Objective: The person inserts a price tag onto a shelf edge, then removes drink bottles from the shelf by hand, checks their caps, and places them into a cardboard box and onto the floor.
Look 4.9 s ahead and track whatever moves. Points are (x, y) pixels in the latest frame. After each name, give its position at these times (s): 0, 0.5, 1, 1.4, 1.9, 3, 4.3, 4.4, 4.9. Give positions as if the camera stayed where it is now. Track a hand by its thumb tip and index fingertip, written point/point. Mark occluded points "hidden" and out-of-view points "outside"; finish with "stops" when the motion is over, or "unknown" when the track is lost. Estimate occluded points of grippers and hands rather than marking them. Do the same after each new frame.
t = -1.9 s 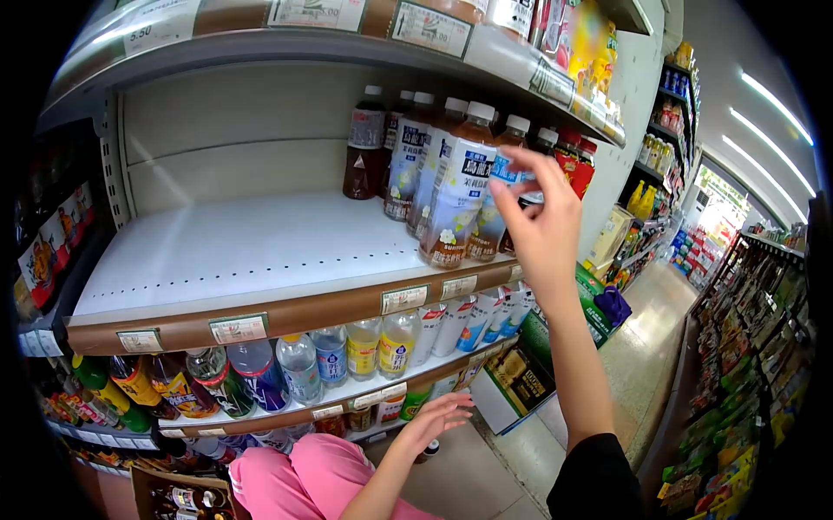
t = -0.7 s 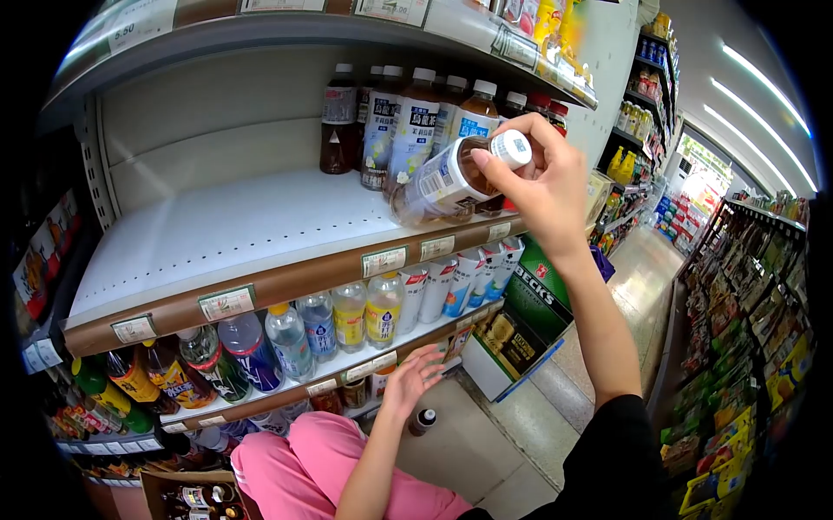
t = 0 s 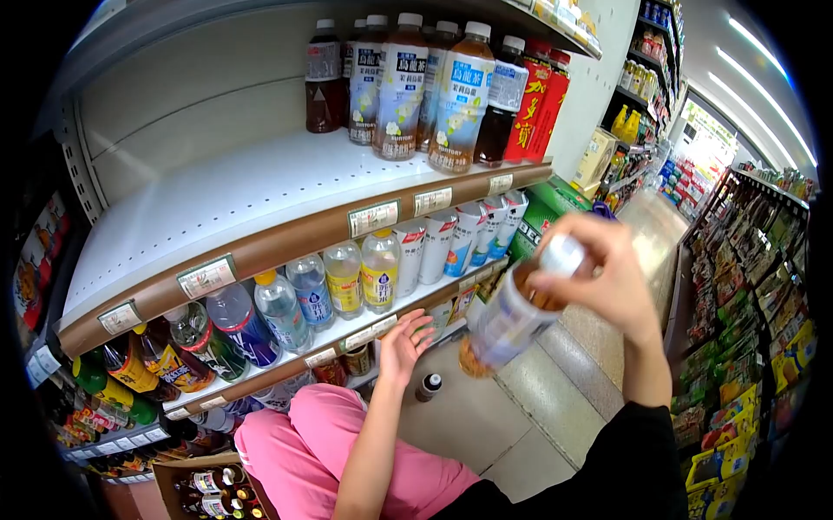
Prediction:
oolong tea bottle with lavender label: (515, 312) (458, 405) (445, 410) (442, 402) stops
oolong tea bottle with light blue label: (461, 101) (461, 101) (461, 101) (461, 101) (461, 101) (461, 101) (481, 106) (485, 109) (492, 103)
left hand: (406, 322)/(422, 312) (409, 328)/(420, 325) (397, 351)/(417, 347) stops
right hand: (531, 285)/(547, 261) (469, 403)/(476, 393) (451, 408)/(453, 397) (447, 403)/(451, 390) (447, 401)/(452, 389) (485, 207)/(497, 171) (495, 54)/(511, 35) (500, 62)/(516, 47) (509, 61)/(523, 44)

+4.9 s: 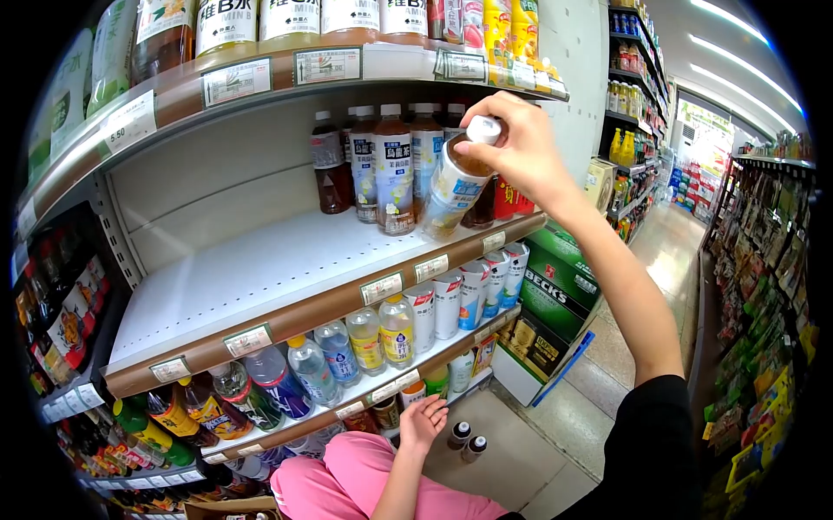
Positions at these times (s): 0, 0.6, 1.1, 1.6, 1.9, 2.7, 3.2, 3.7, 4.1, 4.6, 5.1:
oolong tea bottle with light blue label: (458, 182) (535, 348) (506, 446) (503, 463) (488, 468) stops
oolong tea bottle with lavender label: (394, 172) (394, 172) (394, 172) (394, 172) (394, 172) (394, 172) (394, 172) (394, 172) (392, 178) (388, 176) (399, 189)
right hand: (462, 146)/(473, 126) (538, 316)/(545, 292) (517, 437)/(514, 427) (505, 460)/(505, 453) (495, 463)/(495, 456) (486, 452)/(494, 446) (462, 384)/(466, 370) (394, 173)/(404, 130) (375, 136)/(388, 101) (378, 124)/(392, 102) (385, 156)/(414, 144)

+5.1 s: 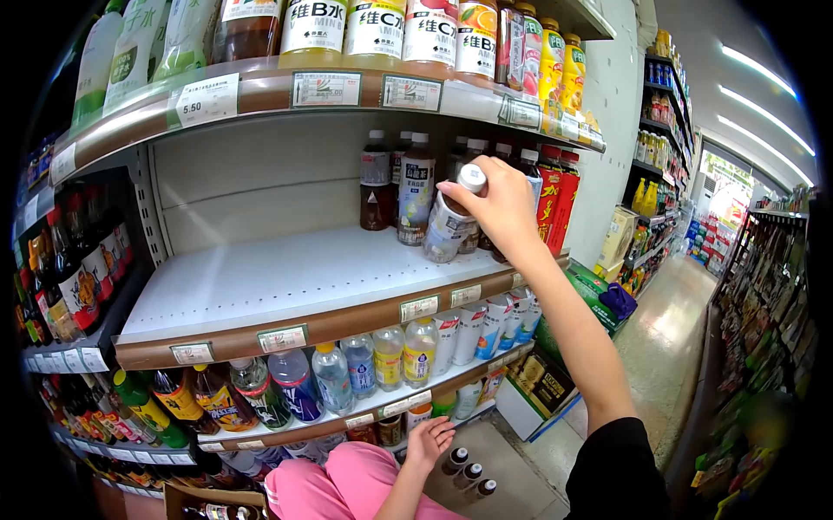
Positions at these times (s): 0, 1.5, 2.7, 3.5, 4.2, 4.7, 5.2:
oolong tea bottle with lavender label: (452, 218) (503, 460) (495, 505) stops
oolong tea bottle with light blue label: (469, 235) (469, 235) (469, 235) (469, 235) (469, 235) (470, 194) (479, 195)
left hand: (430, 420)/(445, 418) (435, 419)/(449, 418) (440, 421)/(452, 422) (470, 422)/(478, 423) (489, 268)/(480, 255) (483, 190)/(456, 174) (493, 206)/(466, 181)
right hand: (447, 186)/(473, 180) (510, 449)/(522, 439) (496, 505)/(502, 497) (495, 508)/(505, 499) (516, 277)/(520, 254) (524, 297)/(527, 268) (528, 252)/(537, 221)

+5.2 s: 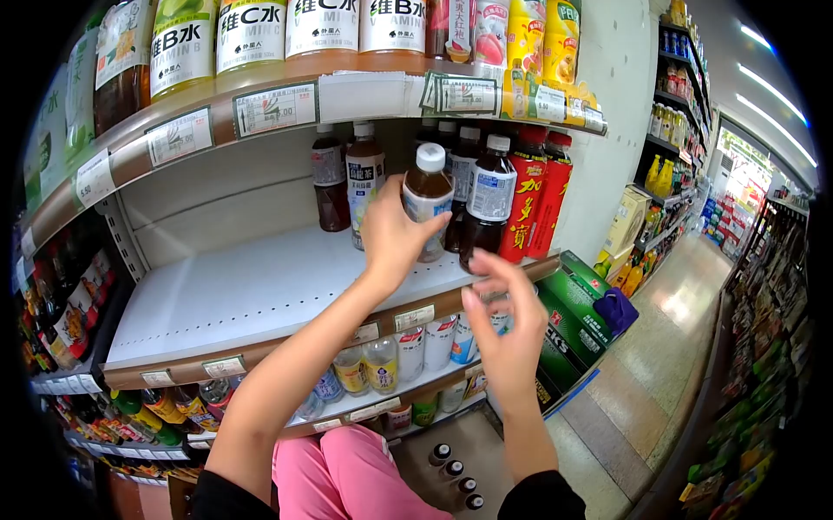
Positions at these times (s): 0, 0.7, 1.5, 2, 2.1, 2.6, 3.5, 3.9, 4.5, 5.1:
oolong tea bottle with light blue label: (427, 201) (475, 258) (531, 466) (505, 510) (501, 512) (484, 515) stops
oolong tea bottle with lavender label: (364, 182) (364, 182) (364, 182) (364, 182) (364, 182) (364, 182) (364, 182) (364, 182) (377, 194) (376, 197)
left hand: (445, 214)/(411, 184) (466, 284)/(455, 229) (520, 486)/(527, 448) (482, 486)/(483, 468) (479, 489)/(479, 475) (476, 489)/(477, 478) (467, 468)/(469, 454) (400, 406)/(395, 381) (339, 263)/(329, 243) (342, 268)/(332, 250)
right hand: (466, 293)/(480, 251) (478, 289)/(509, 255) (534, 469)/(551, 458) (507, 509)/(520, 503) (501, 512)/(513, 506) (485, 513)/(494, 511) (468, 468)/(476, 458) (406, 398)/(412, 380) (358, 145)/(382, 126) (349, 164)/(370, 155)

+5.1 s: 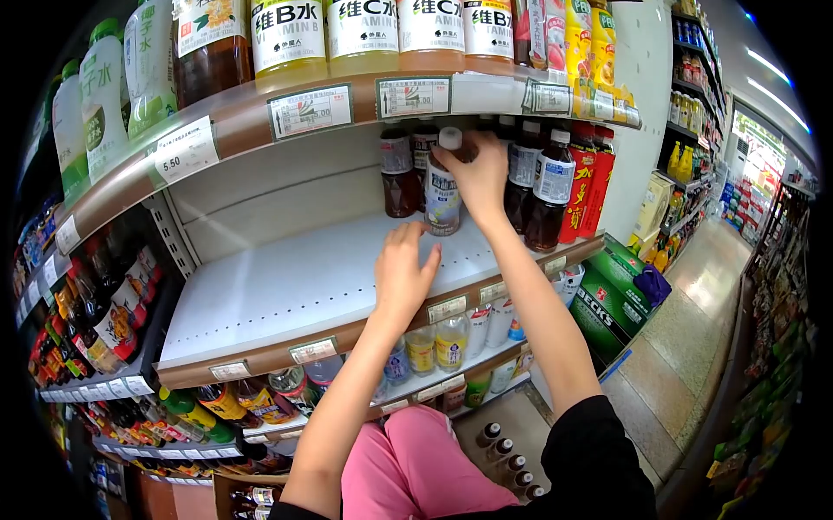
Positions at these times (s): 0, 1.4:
oolong tea bottle with lavender label: (442, 185) (586, 359)
left hand: (436, 246)/(425, 231) (578, 367)/(594, 329)
right hand: (439, 152)/(455, 144) (598, 377)/(615, 360)

